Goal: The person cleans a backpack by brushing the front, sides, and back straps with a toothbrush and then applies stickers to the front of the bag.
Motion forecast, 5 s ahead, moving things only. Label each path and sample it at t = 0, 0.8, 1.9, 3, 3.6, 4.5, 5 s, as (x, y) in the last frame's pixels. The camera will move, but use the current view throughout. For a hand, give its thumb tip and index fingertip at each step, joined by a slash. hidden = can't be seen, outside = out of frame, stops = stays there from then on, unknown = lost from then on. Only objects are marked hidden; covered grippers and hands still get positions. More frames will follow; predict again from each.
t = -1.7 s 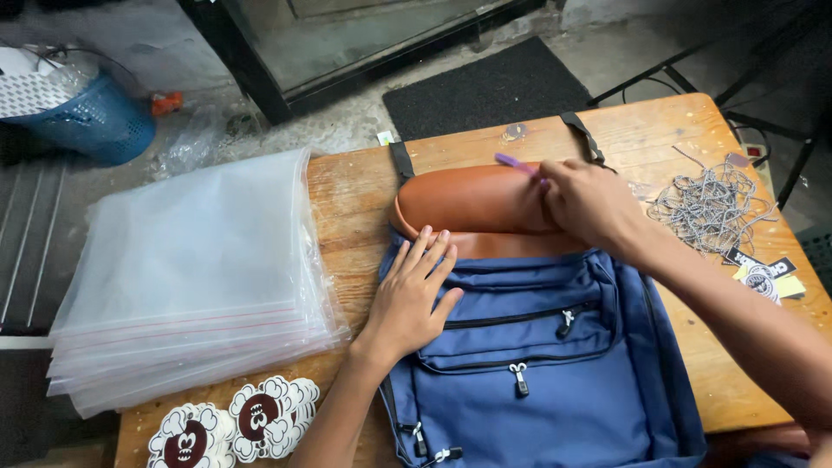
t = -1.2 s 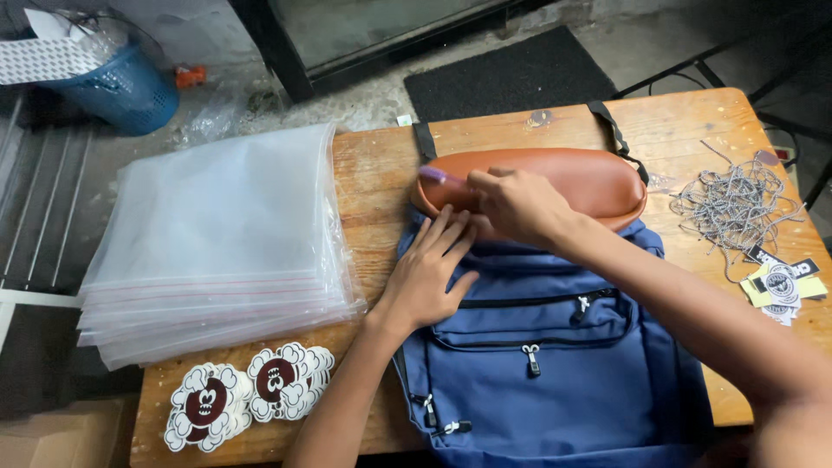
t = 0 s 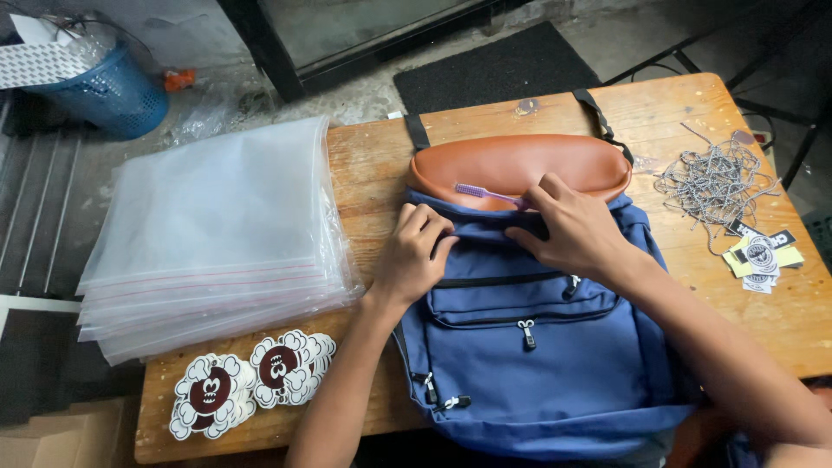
blue backpack with brown leather base: (536, 296) (535, 294) (540, 292) (540, 293) (540, 294) (552, 300) (656, 339)
purple toothbrush: (510, 200) (521, 141) (519, 131) (619, 107) (646, 168) (699, 204) (697, 104)
left hand: (454, 236)/(451, 233) (475, 291)/(474, 261) (488, 209)/(471, 163) (473, 168)/(458, 187) (455, 231)/(454, 182) (478, 274)/(437, 223) (501, 306)/(553, 219)
right hand: (513, 235)/(526, 205) (534, 156)/(546, 154) (526, 143)/(539, 156) (587, 156)/(615, 152) (605, 215)/(644, 192) (646, 254)/(681, 238) (551, 226)/(657, 188)

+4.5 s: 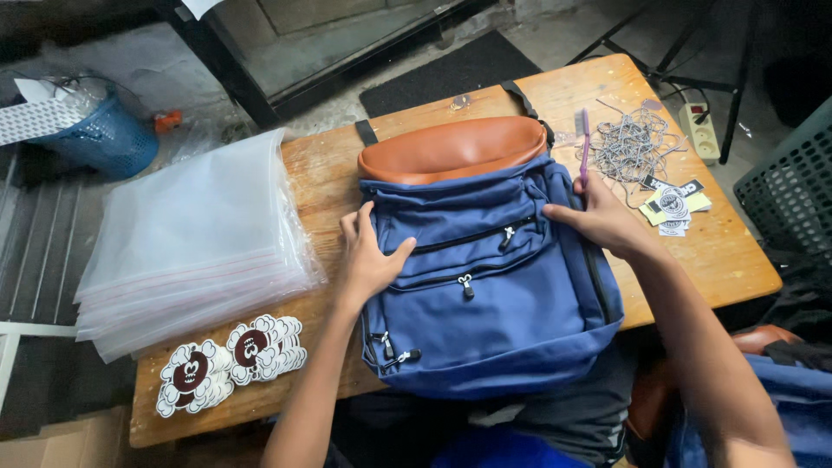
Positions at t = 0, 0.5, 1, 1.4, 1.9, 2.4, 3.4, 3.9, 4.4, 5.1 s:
blue backpack with brown leather base: (477, 257) (466, 228) (413, 247) (472, 228) (473, 218) (481, 220) (440, 245) (458, 256) (463, 240) (460, 240)
purple toothbrush: (585, 159) (429, 50) (524, 148) (559, 146) (578, 71) (486, 119) (517, 379) (564, 214) (561, 222) (426, 207)
left hand: (410, 242)/(374, 204) (341, 211)/(403, 160) (355, 244)/(357, 218) (407, 206)/(395, 184) (431, 139)/(422, 132) (463, 190)/(446, 161) (422, 259)/(425, 232) (381, 270)/(388, 275) (394, 208)/(355, 186) (368, 215)/(372, 180)
right hand: (550, 208)/(579, 190) (375, 153)/(427, 112) (494, 181)/(528, 185) (520, 185)/(556, 179) (542, 89)/(548, 116) (486, 170)/(494, 168) (570, 391)/(519, 367) (533, 239)/(561, 240) (540, 238)/(568, 244) (440, 211)/(436, 211)

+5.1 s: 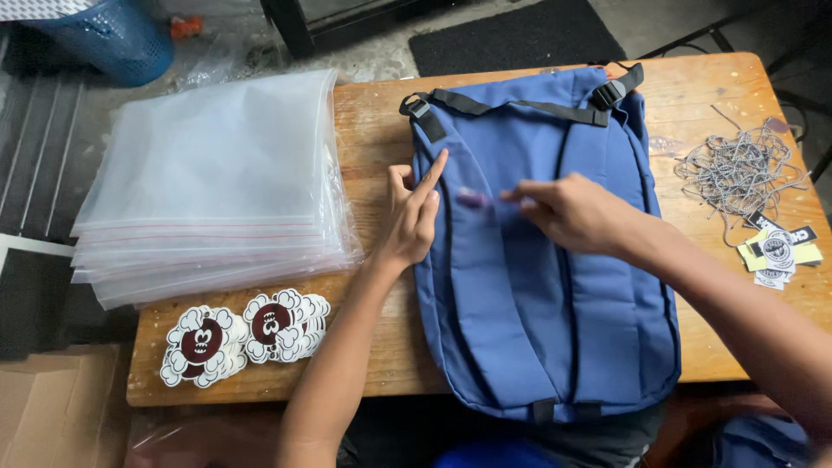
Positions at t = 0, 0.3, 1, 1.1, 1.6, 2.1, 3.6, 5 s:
purple toothbrush: (507, 200) (533, 329) (494, 335) (497, 357) (541, 377) (504, 176) (568, 352) (483, 297)
left hand: (433, 195)/(446, 153) (457, 204)/(448, 153) (452, 207)/(445, 161) (454, 209)/(446, 163) (455, 208)/(448, 160) (453, 207)/(412, 164) (454, 200)/(434, 151) (437, 300)/(402, 245)
right hand: (525, 209)/(517, 207) (570, 330)/(530, 332) (503, 343)/(493, 340) (511, 357)/(504, 356) (562, 376)/(543, 379) (521, 172)/(512, 171) (586, 365)/(598, 365) (497, 307)/(489, 303)

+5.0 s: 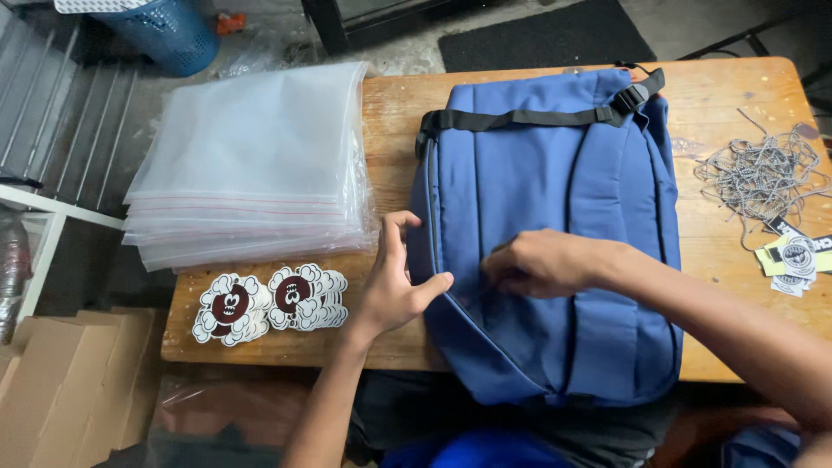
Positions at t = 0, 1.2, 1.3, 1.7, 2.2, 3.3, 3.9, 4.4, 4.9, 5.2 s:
blue backpack with brown leather base: (546, 234) (545, 234) (548, 234) (550, 233) (550, 231) (549, 235) (540, 296) (539, 307) (550, 305) (546, 302)
purple toothbrush: (491, 281) (526, 76) (530, 72) (515, 105) (523, 75) (516, 239) (523, 208) (588, 163) (607, 161) (571, 265)
left hand: (447, 277)/(417, 225) (482, 238)/(441, 181) (487, 236)/(445, 181) (464, 172)/(448, 126) (449, 167)/(445, 132) (447, 181)/(448, 145) (460, 201)/(443, 193) (456, 200)/(441, 185) (462, 196)/(448, 184) (462, 195)/(448, 184)
right hand: (504, 291)/(497, 287) (538, 88)/(534, 85) (543, 75)/(538, 74) (526, 111)/(520, 108) (531, 80)/(528, 77) (538, 258)/(521, 248) (539, 227)/(523, 212) (605, 174)/(606, 172) (622, 184)/(616, 169) (601, 273)/(597, 266)

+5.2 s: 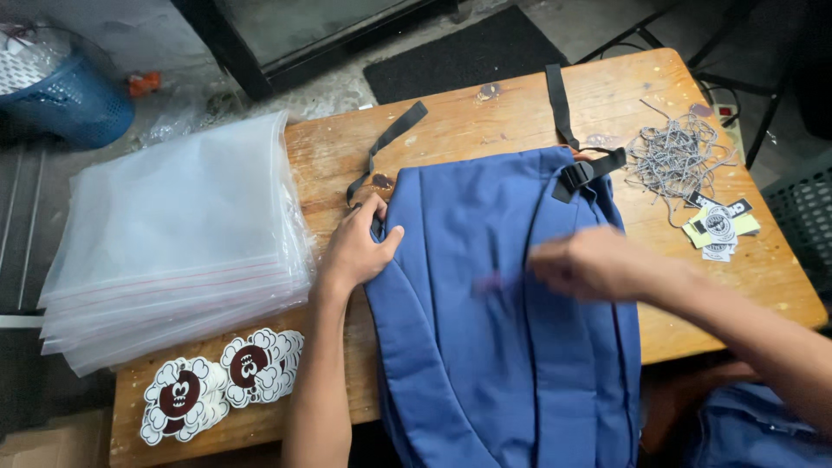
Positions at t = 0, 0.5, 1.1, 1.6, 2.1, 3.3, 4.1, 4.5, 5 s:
blue backpack with brown leather base: (504, 319) (509, 321) (512, 309) (510, 304) (509, 306) (528, 307) stops
purple toothbrush: (520, 277) (543, 277) (632, 192) (542, 191) (601, 204) (618, 269) (639, 317) (645, 263) (681, 263)
left hand: (402, 229)/(386, 220) (488, 220)/(499, 176) (493, 224)/(488, 184) (492, 226)/(474, 168) (494, 226)/(484, 176) (576, 266)/(529, 203) (552, 256)/(536, 209) (550, 268)/(536, 218) (561, 268)/(542, 217)
right hand: (549, 279)/(544, 273) (566, 281)/(556, 276) (672, 212)/(649, 197) (561, 197)/(551, 193) (633, 213)/(628, 211) (628, 284)/(634, 265) (662, 320)/(677, 326) (679, 273)/(669, 276) (700, 278)/(723, 293)

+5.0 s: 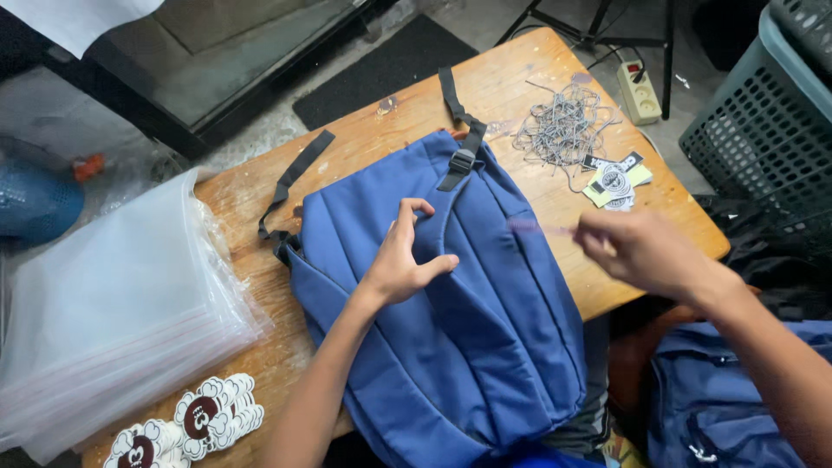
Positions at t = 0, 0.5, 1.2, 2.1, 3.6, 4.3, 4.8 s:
blue backpack with brown leather base: (435, 299) (439, 301) (412, 258) (381, 229) (381, 223) stops
purple toothbrush: (562, 230) (591, 265) (522, 188) (504, 229) (459, 185) (511, 334) (480, 175)
left hand: (455, 260)/(430, 217) (479, 265)/(457, 204) (357, 250)/(312, 209) (398, 278)/(400, 254) (447, 262)/(406, 209) (428, 271)/(416, 223) (455, 311)/(389, 213)
right hand: (580, 240)/(601, 250) (597, 279)/(600, 273) (493, 214)/(503, 215) (529, 239)/(516, 232) (477, 195)/(464, 184) (532, 326)/(530, 336) (490, 177)/(487, 178)

